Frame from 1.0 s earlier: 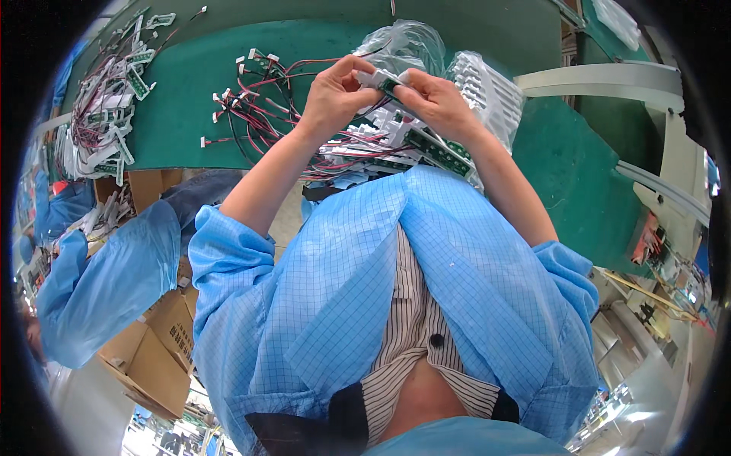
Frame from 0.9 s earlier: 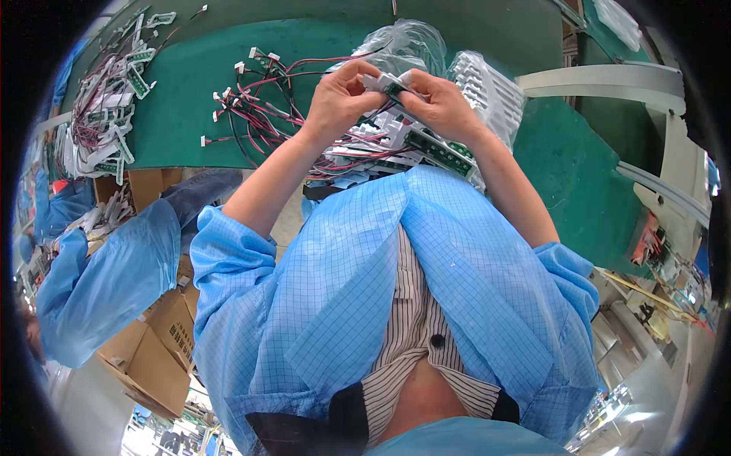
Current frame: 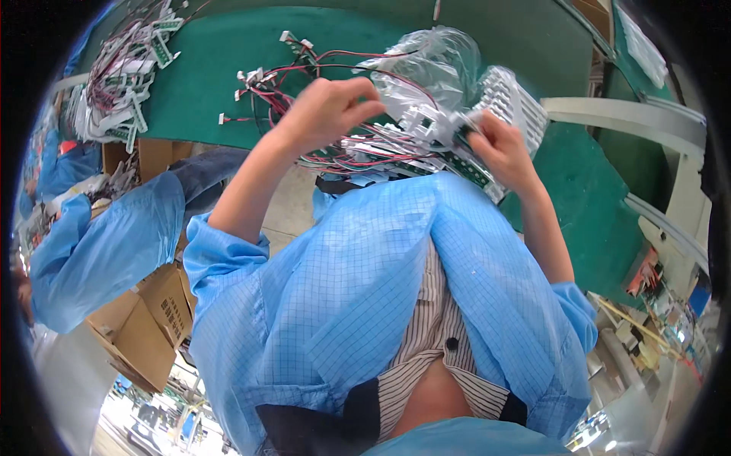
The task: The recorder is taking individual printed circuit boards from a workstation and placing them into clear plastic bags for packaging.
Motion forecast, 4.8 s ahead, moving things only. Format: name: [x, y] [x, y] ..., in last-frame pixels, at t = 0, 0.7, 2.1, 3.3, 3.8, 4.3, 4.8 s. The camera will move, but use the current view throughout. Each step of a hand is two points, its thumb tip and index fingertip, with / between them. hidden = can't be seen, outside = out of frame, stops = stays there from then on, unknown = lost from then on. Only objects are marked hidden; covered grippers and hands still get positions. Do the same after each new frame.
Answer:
wired circuit board in white holder: [461, 131] [442, 128] hidden hidden hidden hidden hidden
green circuit board with red and black wires: [302, 51] [301, 43] outside [453, 111] [440, 84] [425, 89] [425, 94]
white plastic board holder: hidden hidden [461, 69] [456, 93] [457, 86] [420, 81] [419, 85]
left hand: [379, 115]/[374, 109] [314, 47]/[296, 51] outside [423, 101]/[441, 93] [425, 92]/[442, 61] [416, 94]/[415, 76] [412, 94]/[408, 80]
right hand: [471, 137]/[469, 133] [452, 97]/[458, 97] [486, 71]/[470, 68] [458, 92]/[439, 90] [452, 103]/[445, 90] [435, 100]/[442, 106] [426, 101]/[440, 107]

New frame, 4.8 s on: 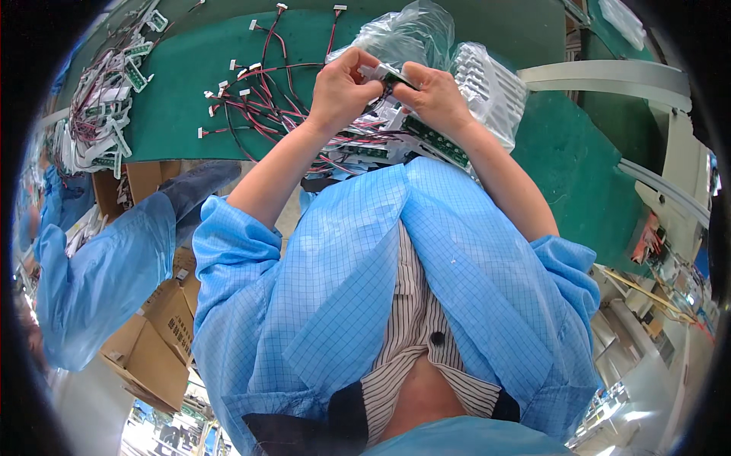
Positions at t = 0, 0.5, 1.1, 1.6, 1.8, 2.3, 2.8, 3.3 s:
green circuit board with red and black wires: [394, 81] [451, 74] [449, 125] [448, 124] [450, 127] hidden hidden hidden
white plastic board holder: [387, 73] [447, 61] [446, 119] [450, 120] [452, 123] [456, 121] [453, 119] [450, 112]
bunch of wired circuit boards in white holders: [375, 142] [375, 142] [375, 142] [375, 142] [375, 142] [384, 140] [393, 129] [392, 92]
left hand: [380, 83]/[375, 69] [361, 69]/[350, 65] [323, 77]/[324, 54] [320, 175]/[325, 123] [317, 173]/[316, 120] [322, 163]/[335, 121] [320, 144]/[325, 129] [326, 71]/[348, 39]
right hand: [396, 88]/[412, 92] [441, 88]/[447, 60] [447, 138]/[446, 116] [450, 135]/[455, 120] [450, 136]/[456, 121] [457, 134]/[462, 122] [456, 132]/[459, 120] [451, 129]/[459, 123]

